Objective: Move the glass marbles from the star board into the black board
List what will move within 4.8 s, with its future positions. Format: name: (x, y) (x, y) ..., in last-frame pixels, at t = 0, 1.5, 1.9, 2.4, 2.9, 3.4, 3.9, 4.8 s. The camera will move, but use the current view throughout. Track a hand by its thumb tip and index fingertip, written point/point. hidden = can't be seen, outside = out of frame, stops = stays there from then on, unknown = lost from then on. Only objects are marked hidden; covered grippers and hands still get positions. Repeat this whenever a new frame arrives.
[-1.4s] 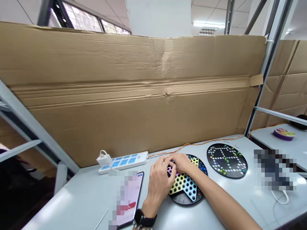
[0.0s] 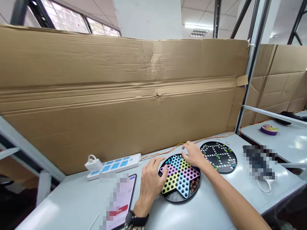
green glass marble: (233, 164) hidden (173, 161) hidden hidden hidden hidden hidden
green glass marble: (216, 168) (216, 168) (216, 168) (216, 168) (216, 168) (216, 168) (211, 167) (163, 175)
left hand: (164, 166)/(166, 160) (165, 165)/(167, 161) (157, 167)/(164, 160) (157, 169)/(165, 161) (159, 168)/(165, 162) (160, 168)/(166, 162) (161, 167)/(167, 163) (156, 166)/(162, 160)

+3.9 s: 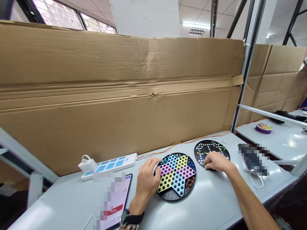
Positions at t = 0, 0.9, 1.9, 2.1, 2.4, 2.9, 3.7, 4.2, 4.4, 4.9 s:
green glass marble: (206, 165) (159, 174) hidden hidden hidden hidden hidden hidden hidden hidden
yellow-green glass marble: hidden hidden (220, 149) (219, 149) (181, 164) (158, 173) hidden hidden hidden hidden
left hand: (157, 166)/(163, 162) (152, 165)/(158, 160) (154, 165)/(160, 161) (154, 165)/(160, 161) (152, 165)/(158, 161) stops
right hand: (207, 167)/(204, 168) (158, 179)/(158, 179) (221, 150)/(220, 150) (219, 149)/(217, 149) (183, 160)/(181, 160) (160, 170)/(163, 167) (214, 144)/(212, 143) (202, 144)/(201, 146) (204, 144)/(202, 143) (215, 141)/(213, 138)

